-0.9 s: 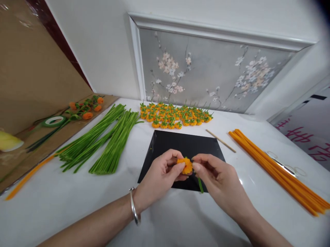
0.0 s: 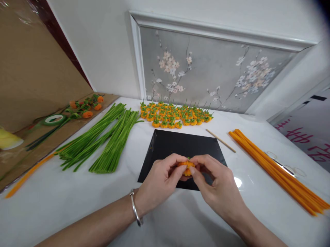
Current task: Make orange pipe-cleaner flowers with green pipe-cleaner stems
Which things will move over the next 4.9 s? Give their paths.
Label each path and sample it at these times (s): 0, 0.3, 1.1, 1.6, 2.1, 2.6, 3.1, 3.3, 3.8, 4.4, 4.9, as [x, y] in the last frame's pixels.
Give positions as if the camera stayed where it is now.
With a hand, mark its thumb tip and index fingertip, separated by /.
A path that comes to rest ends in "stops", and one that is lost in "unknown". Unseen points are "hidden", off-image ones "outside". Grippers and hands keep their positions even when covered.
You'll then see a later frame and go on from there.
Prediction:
left hand: [187, 167]/[192, 165] [186, 168]/[191, 165] [189, 166]/[190, 163] [191, 164]/[190, 163] [183, 155]/[190, 158] [185, 157]/[186, 156] [186, 162]/[183, 168] [186, 165]/[183, 169] [187, 166]/[185, 165] [187, 163]/[186, 154] [187, 166]/[183, 146]
right hand: [194, 169]/[189, 166] [194, 168]/[189, 168] [192, 168]/[187, 162] [192, 166]/[184, 163] [195, 169]/[190, 154] [193, 175]/[189, 156] [191, 174]/[187, 163] [189, 173]/[184, 165] [189, 175]/[186, 164] [188, 173]/[187, 150] [189, 165]/[185, 161]

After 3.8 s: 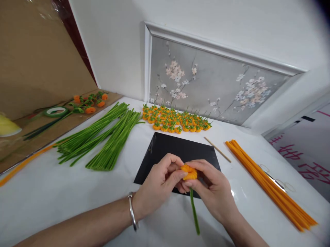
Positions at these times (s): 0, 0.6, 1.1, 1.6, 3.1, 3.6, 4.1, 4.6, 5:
orange pipe-cleaner flower with green stem: [189, 174] [185, 167] [186, 165] [182, 165] [186, 161] [184, 166] [186, 170] [186, 173] [187, 170]
left hand: [186, 170]/[184, 169] [186, 167]/[185, 158] [185, 170]/[183, 151] [184, 171]/[186, 158] [186, 172]/[184, 146] [183, 172]/[189, 159] [185, 174]/[191, 170] [188, 173]/[189, 166] [188, 171]/[186, 164]
right hand: [187, 179]/[185, 168] [185, 177]/[186, 155] [188, 170]/[184, 165] [192, 170]/[186, 172] [198, 165]/[190, 162] [196, 166]/[192, 164] [194, 171]/[189, 169] [193, 170]/[191, 168] [203, 169]/[197, 171]

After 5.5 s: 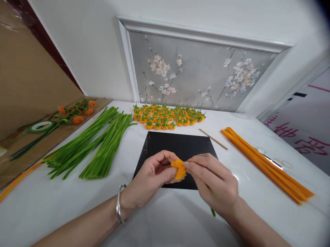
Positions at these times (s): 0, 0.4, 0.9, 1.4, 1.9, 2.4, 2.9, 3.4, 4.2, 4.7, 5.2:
orange pipe-cleaner flower with green stem: [179, 169] [179, 169] [180, 173] [181, 175] [178, 173] [179, 171] [179, 172] [177, 161] [178, 164] [180, 176] [178, 169]
left hand: [180, 169]/[178, 163] [180, 169]/[178, 162] [181, 170]/[183, 168] [185, 178]/[182, 165] [185, 177]/[184, 170] [185, 180]/[182, 164] [182, 179]/[184, 164] [175, 162]/[178, 149] [176, 159]/[178, 157] [185, 167]/[189, 169] [178, 162]/[182, 162]
right hand: [194, 170]/[182, 168] [192, 172]/[181, 172] [193, 167]/[184, 169] [192, 170]/[189, 177] [190, 170]/[186, 174] [195, 171]/[186, 174] [193, 172]/[182, 176] [200, 157]/[195, 159] [191, 163]/[181, 151] [185, 169]/[182, 174] [193, 166]/[183, 174]

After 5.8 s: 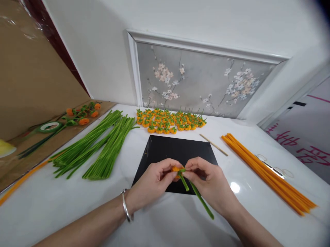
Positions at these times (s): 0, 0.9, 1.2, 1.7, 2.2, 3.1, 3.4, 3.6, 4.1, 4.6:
orange pipe-cleaner flower with green stem: [178, 173] [179, 176] [177, 175] [177, 183] [177, 177] [177, 178] [178, 181] [178, 188] [180, 189] [176, 168]
left hand: [179, 172]/[185, 169] [181, 175]/[185, 174] [180, 179]/[185, 173] [182, 188]/[184, 184] [173, 179]/[185, 174] [182, 183]/[186, 180] [182, 187]/[187, 183] [183, 194]/[185, 191] [184, 197]/[186, 192] [180, 171]/[181, 162]
right hand: [186, 173]/[185, 173] [184, 175]/[181, 176] [183, 175]/[180, 174] [187, 178]/[178, 185] [182, 173]/[191, 188] [189, 173]/[180, 177] [190, 176]/[178, 180] [189, 179]/[179, 189] [190, 178]/[178, 181] [190, 164]/[190, 167]

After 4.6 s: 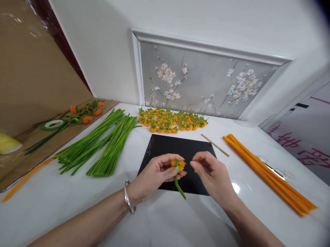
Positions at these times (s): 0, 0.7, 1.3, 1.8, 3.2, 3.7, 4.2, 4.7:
orange pipe-cleaner flower with green stem: [178, 167] [179, 167] [180, 169] [180, 171] [183, 176] [182, 179] [180, 184] [182, 178]
left hand: [182, 169]/[183, 161] [180, 164]/[178, 165] [178, 170]/[182, 167] [177, 169]/[186, 172] [179, 174]/[187, 179] [180, 175]/[186, 175] [180, 181]/[184, 182] [179, 176]/[186, 179]
right hand: [192, 162]/[192, 165] [189, 169]/[184, 171] [183, 169]/[180, 171] [181, 175]/[180, 176] [184, 181]/[184, 181] [184, 176]/[184, 177] [188, 175]/[184, 180] [185, 177]/[185, 187]

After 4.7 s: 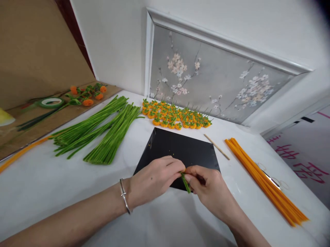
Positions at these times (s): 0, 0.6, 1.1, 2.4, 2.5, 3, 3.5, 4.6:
orange pipe-cleaner flower with green stem: [183, 176] [184, 182] [184, 171] [183, 167] stops
left hand: [181, 173]/[187, 177] [184, 178]/[185, 178] [182, 171]/[188, 170] [178, 168]/[181, 171] [178, 166]/[179, 169] [179, 166]/[184, 170] [180, 167]/[185, 172] [181, 165]/[185, 170]
right hand: [186, 175]/[185, 184] [194, 173]/[182, 178] [190, 169]/[189, 176] [189, 171]/[183, 171] [189, 170]/[184, 170] [191, 171]/[188, 171] [186, 167]/[184, 166] [189, 166]/[188, 180]

